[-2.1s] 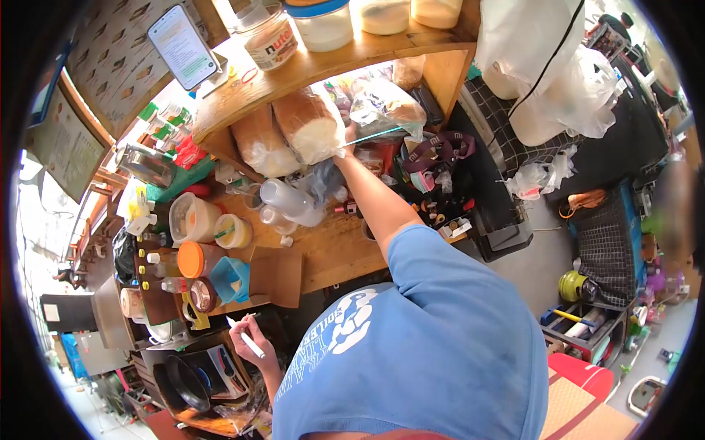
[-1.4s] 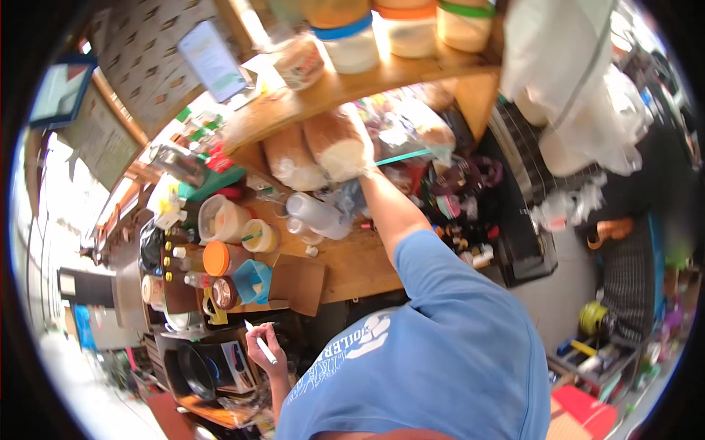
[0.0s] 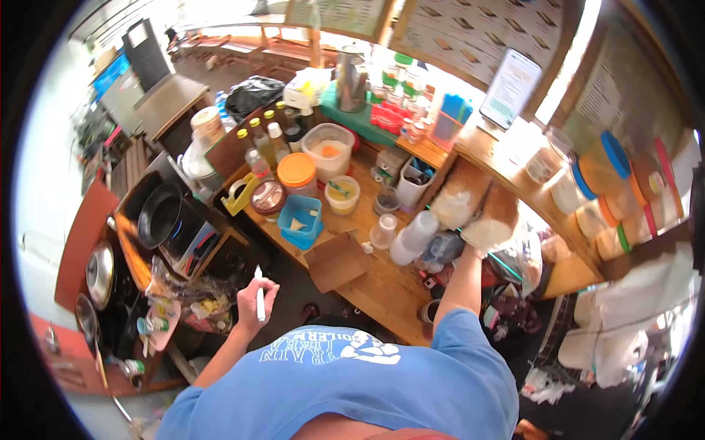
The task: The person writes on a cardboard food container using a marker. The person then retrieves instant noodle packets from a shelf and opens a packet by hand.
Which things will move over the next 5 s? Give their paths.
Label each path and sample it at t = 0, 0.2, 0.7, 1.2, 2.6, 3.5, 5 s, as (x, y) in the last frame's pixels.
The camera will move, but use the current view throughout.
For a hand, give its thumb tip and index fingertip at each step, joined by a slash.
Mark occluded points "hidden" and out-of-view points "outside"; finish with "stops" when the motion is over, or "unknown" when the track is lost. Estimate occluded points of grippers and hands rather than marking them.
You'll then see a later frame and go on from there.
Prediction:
white marker pen: (260, 300) (253, 302) (261, 297) (258, 299) (248, 267) (218, 257) (258, 198)
orange and white instant noodle packet: hidden hidden hidden hidden (463, 268) (336, 262) (338, 257)
left hand: (276, 286)/(271, 287) (269, 289)/(264, 290) (278, 284)/(272, 286) (274, 286)/(269, 287) (267, 260)/(261, 260) (235, 251)/(230, 251) (277, 188)/(283, 177)
right hand: (496, 222)/(496, 219) (496, 223)/(496, 219) (492, 217)/(492, 213) (485, 236)/(488, 229) (471, 267)/(471, 266) (329, 267)/(351, 277) (359, 302)/(349, 312)

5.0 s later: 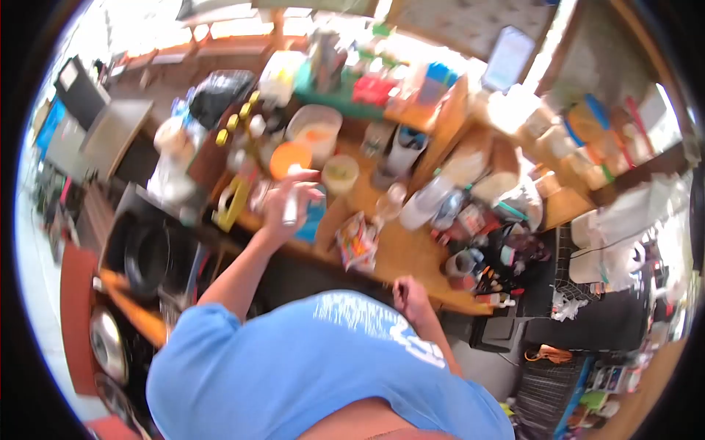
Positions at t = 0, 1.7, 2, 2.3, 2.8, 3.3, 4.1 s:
white marker pen: (291, 205) hidden hidden (265, 239) (288, 297) (312, 282) (365, 293)
brown cardboard food container: hidden hidden hidden (432, 237) (348, 295) (375, 302) (369, 339)
right hand: (403, 277)/(397, 289) (458, 304)/(456, 314) (456, 309)/(450, 319) (445, 297)/(424, 292) (399, 290)/(383, 277) (409, 305)/(420, 303) (396, 324)/(411, 320)

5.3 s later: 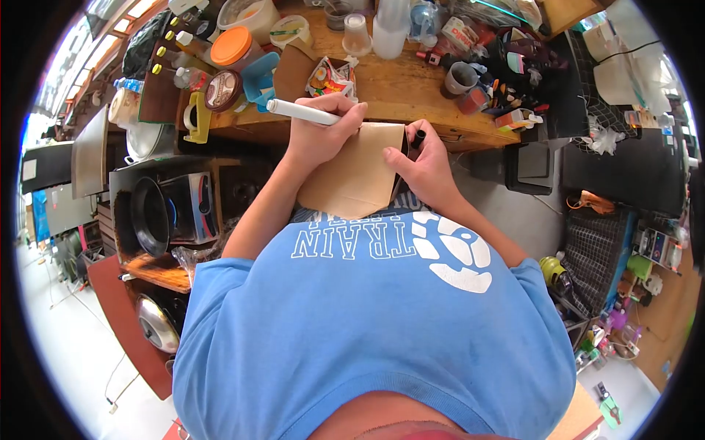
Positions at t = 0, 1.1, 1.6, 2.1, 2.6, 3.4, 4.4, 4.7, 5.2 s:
white marker pen: (306, 113) (316, 115) (332, 121) (339, 123) (315, 114) (312, 131) (320, 127) (322, 129) (328, 130)
brown cardboard food container: (352, 170) (361, 178) (370, 181) (372, 181) (370, 177) (371, 172) stops
left hand: (363, 108)/(358, 121) (383, 117)/(373, 126) (395, 122)/(384, 132) (401, 125)/(392, 131) (383, 111)/(374, 123) (371, 123)/(360, 135) (380, 120)/(368, 129) (381, 125)/(368, 132) (388, 129)/(375, 134)
right hand: (386, 151)/(406, 139) (392, 160)/(414, 149) (397, 164)/(420, 154) (399, 163)/(422, 154) (398, 161)/(421, 151) (398, 156)/(419, 146) stops

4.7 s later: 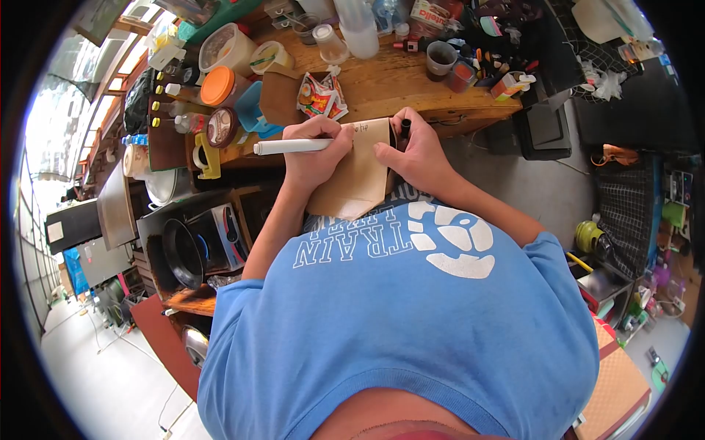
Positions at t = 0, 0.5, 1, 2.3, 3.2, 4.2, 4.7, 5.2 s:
white marker pen: (295, 146) (300, 146) (292, 141) (317, 144) (344, 66) (424, 79) (503, 40) hidden
brown cardboard food container: (352, 172) (355, 173) (354, 174) (360, 176) (358, 161) (382, 155) (451, 138) (532, 162)
left hand: (349, 128)/(340, 138) (357, 130)/(346, 138) (357, 128)/(343, 137) (374, 133)/(365, 136) (412, 80)/(382, 96) (439, 80)/(430, 78) (516, 42)/(511, 42) (531, 69)/(527, 59)
right hand: (375, 148)/(395, 134) (377, 150)/(398, 137) (378, 150)/(399, 137) (381, 150)/(401, 135) (384, 136)/(403, 108) (413, 142)/(430, 121) (489, 134)/(497, 124) (565, 183)/(555, 164)

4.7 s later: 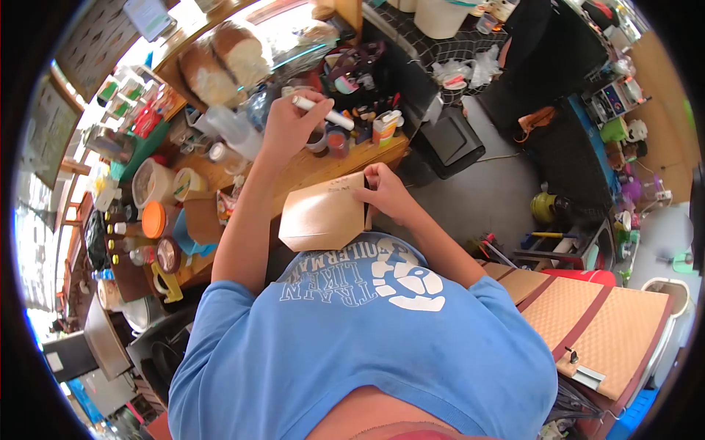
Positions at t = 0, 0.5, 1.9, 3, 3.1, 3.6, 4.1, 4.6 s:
brown cardboard food container: (324, 213) (416, 192) (369, 197) (385, 177) (383, 176) (333, 186) (261, 167) (161, 160)
orange and white instant noodle packet: hidden hidden hidden (278, 82) (277, 85) (284, 223) (256, 265) (208, 278)
left hand: (333, 108)/(331, 109) (394, 104)/(388, 96) (266, 78)/(263, 73) (274, 88)/(271, 88) (273, 94)/(271, 92) (269, 235)/(271, 240) (236, 284)/(238, 287) (185, 295)/(187, 295)
right hand: (354, 194)/(362, 179) (454, 193)/(443, 180) (402, 194)/(394, 189) (415, 182)/(403, 188) (413, 183)/(404, 187) (360, 178)/(356, 176) (280, 163)/(279, 157) (175, 159)/(174, 156)

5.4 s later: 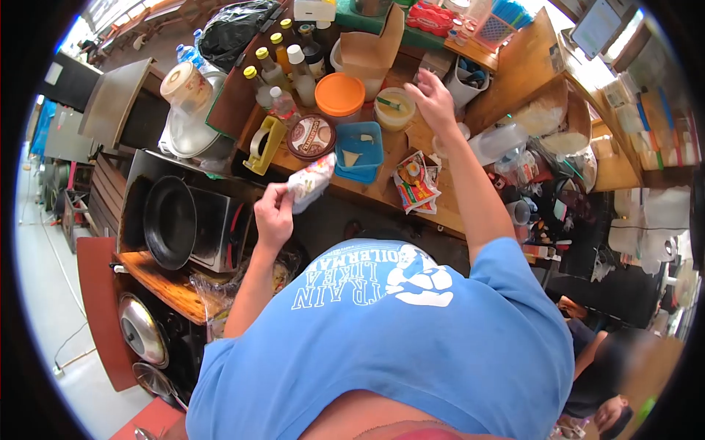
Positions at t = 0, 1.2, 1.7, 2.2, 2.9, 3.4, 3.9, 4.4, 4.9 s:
orange and white instant noodle packet: (311, 183) (340, 88) (334, 90) stops
left hand: (291, 189)/(290, 189) (356, 101)/(350, 84) (466, 171)/(465, 168) (547, 198)/(542, 193) (564, 184)/(554, 183) (565, 187)/(563, 183) (570, 183)/(566, 180) stops
right hand: (406, 88)/(421, 73) (420, 186)/(432, 193) (559, 222)/(553, 224) (554, 217)/(553, 218) (567, 212)/(564, 220) (564, 211)/(556, 219) (563, 213)/(561, 222) (572, 217)/(562, 223) (570, 214)/(566, 218)

